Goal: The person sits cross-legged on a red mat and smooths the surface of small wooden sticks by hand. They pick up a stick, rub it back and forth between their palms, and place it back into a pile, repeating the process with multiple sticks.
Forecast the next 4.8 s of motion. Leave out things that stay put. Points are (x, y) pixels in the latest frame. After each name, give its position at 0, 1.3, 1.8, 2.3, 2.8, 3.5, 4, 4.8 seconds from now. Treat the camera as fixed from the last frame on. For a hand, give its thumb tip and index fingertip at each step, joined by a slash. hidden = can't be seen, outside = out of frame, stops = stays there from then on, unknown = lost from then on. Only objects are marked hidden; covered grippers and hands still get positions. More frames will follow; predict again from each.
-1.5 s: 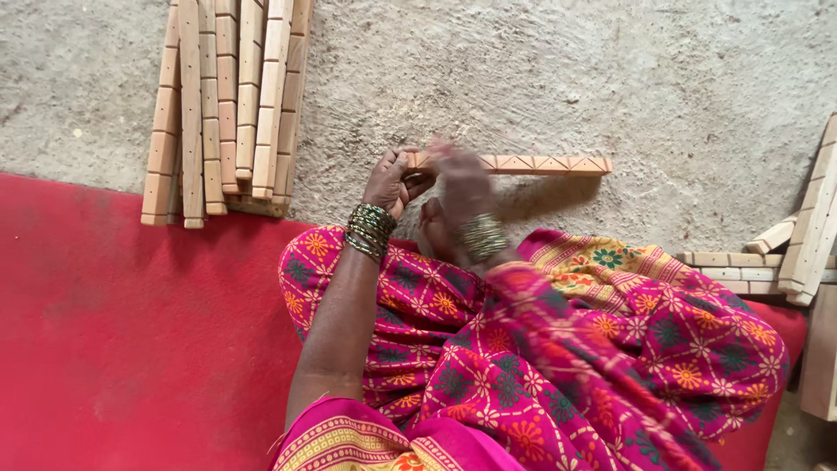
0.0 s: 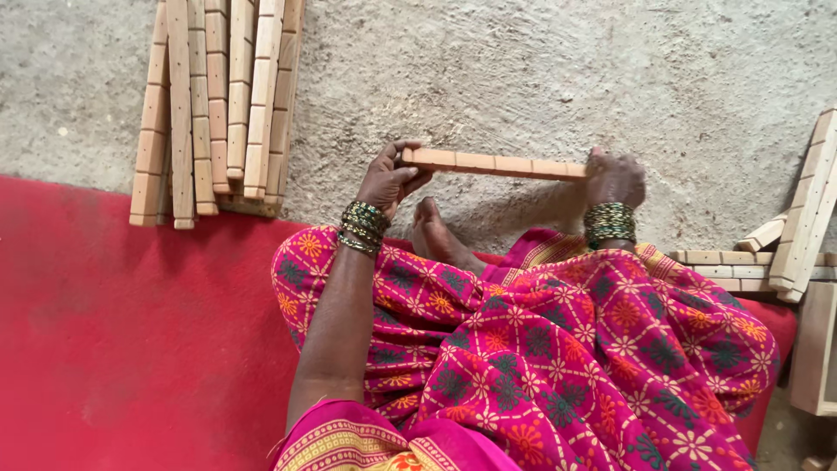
small reddish sandpaper piece: (596, 154) (607, 157) (419, 141) (553, 151) (487, 147) (597, 152) (418, 146) (593, 159)
right hand: (603, 149)/(598, 133) (605, 159)/(603, 154) (413, 141)/(418, 136) (561, 139)/(557, 139) (468, 144)/(485, 141) (600, 136)/(601, 146) (422, 146)/(410, 131) (597, 158)/(601, 155)

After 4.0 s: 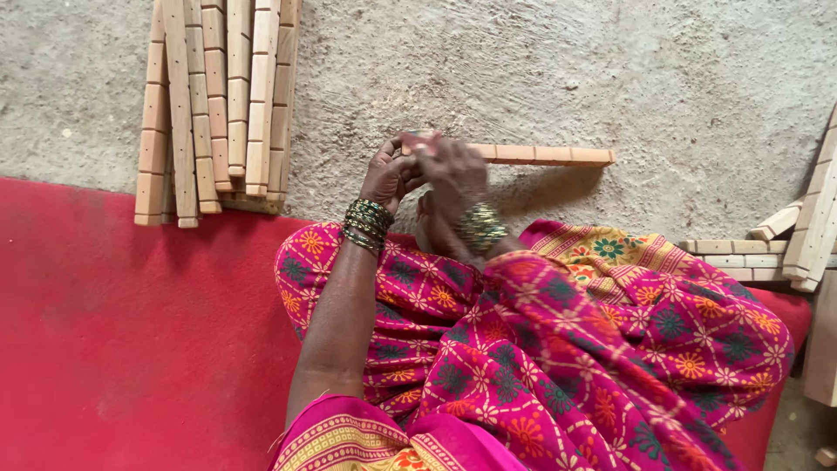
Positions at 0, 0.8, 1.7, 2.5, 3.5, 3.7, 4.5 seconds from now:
grooved wooden stick: (507, 154) (508, 158) (510, 155) (510, 154) (567, 148) (561, 148) (521, 149)
small reddish sandpaper piece: (418, 141) (600, 150) (539, 139) (551, 139) (620, 134) (627, 150) (638, 115)
left hand: (414, 153)/(411, 134) (419, 157)/(419, 139) (422, 156)/(421, 133) (424, 151)/(422, 125) (448, 165)/(442, 142) (466, 171)/(465, 150) (428, 154)/(430, 136)
right hand: (423, 142)/(410, 127) (604, 148)/(609, 145) (544, 141)/(535, 135) (545, 137)/(557, 148) (622, 130)/(617, 125) (635, 152)/(636, 141) (640, 112)/(651, 128)

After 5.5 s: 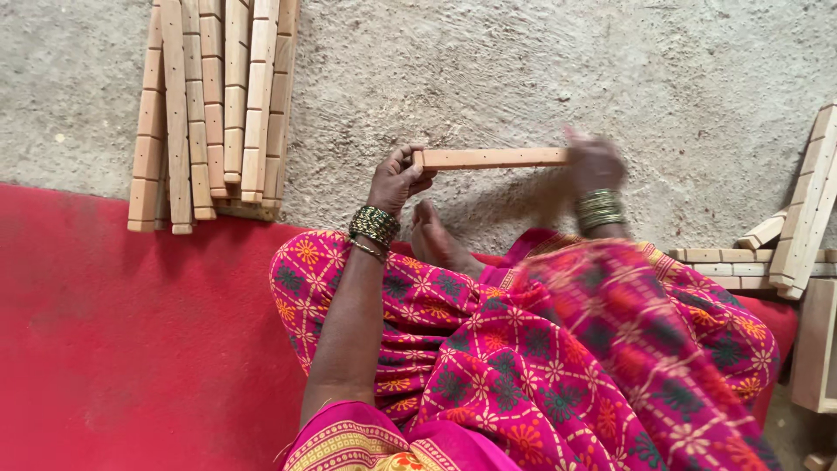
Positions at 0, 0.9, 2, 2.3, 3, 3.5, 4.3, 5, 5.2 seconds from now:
small reddish sandpaper piece: (574, 137) (565, 143) (537, 142) (402, 142) (458, 143) (588, 146) (546, 148) (472, 156) (583, 156)
right hand: (563, 132)/(570, 132) (571, 151)/(571, 155) (533, 129)/(551, 142) (411, 144)/(405, 133) (470, 151)/(462, 143) (574, 142)/(586, 148) (546, 148)/(549, 145) (491, 165)/(486, 158) (566, 155)/(593, 162)

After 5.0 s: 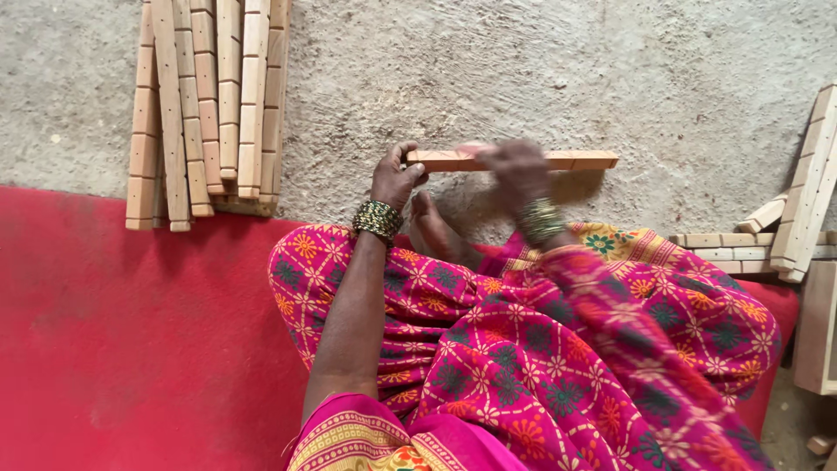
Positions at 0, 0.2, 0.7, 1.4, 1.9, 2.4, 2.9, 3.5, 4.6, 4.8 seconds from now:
small reddish sandpaper piece: (472, 149) (583, 147) (411, 148) (588, 145) (562, 140) (461, 143) (504, 142) (571, 149) (530, 153) (426, 149)
right hand: (491, 158)/(486, 151) (566, 146)/(594, 153) (426, 164)/(421, 144) (593, 156)/(601, 156) (565, 152)/(561, 141) (485, 163)/(472, 152) (500, 149)/(495, 140) (559, 150)/(579, 154) (532, 141)/(539, 143) (435, 150)/(435, 149)

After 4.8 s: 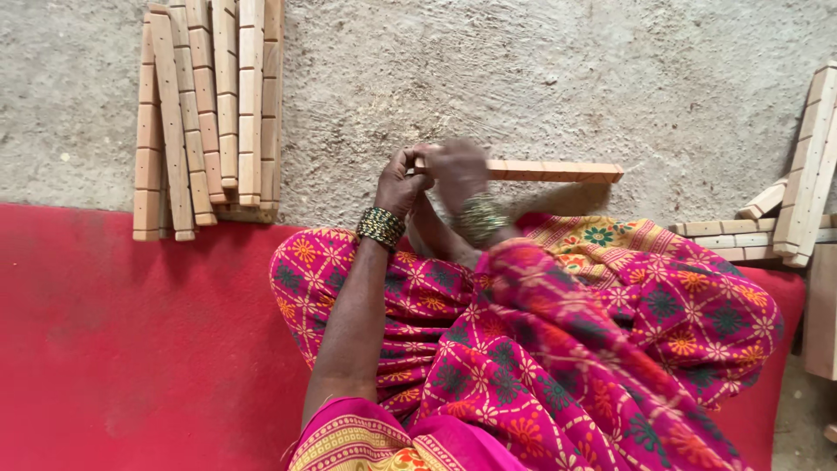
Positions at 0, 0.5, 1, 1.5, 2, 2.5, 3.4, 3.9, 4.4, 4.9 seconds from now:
small reddish sandpaper piece: (426, 152) (565, 149) (557, 147) (556, 146) (555, 146) (555, 148) (564, 154) (553, 154) (553, 169) (573, 158)
right hand: (435, 153)/(435, 152) (543, 170)/(545, 160) (540, 172)/(542, 162) (545, 158)/(537, 158) (556, 159)/(545, 164) (556, 160)/(552, 160) (588, 130)/(593, 132) (554, 152)/(553, 154) (558, 178)/(561, 163) (585, 161)/(579, 157)

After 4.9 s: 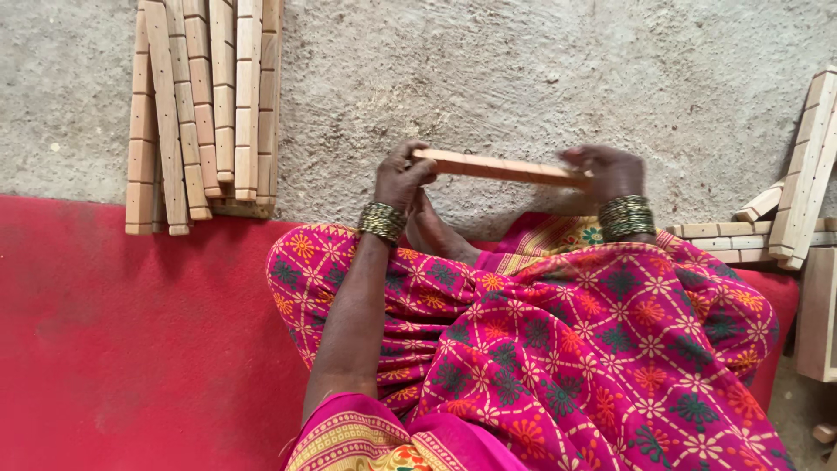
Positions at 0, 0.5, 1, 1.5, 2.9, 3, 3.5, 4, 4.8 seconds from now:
grooved wooden stick: (511, 170) (509, 145) (507, 145) (508, 147) (506, 152) stops
small reddish sandpaper piece: (573, 158) (593, 127) (415, 141) (593, 128) (586, 135) (590, 134) (443, 142) (514, 138) (569, 139)
right hand: (585, 162)/(579, 157) (604, 122)/(616, 115) (426, 157)/(414, 135) (592, 128)/(602, 130) (572, 129)/(587, 130) (579, 125)/(597, 131) (457, 153)/(453, 136) (519, 123)/(522, 125) (557, 126)/(560, 127)

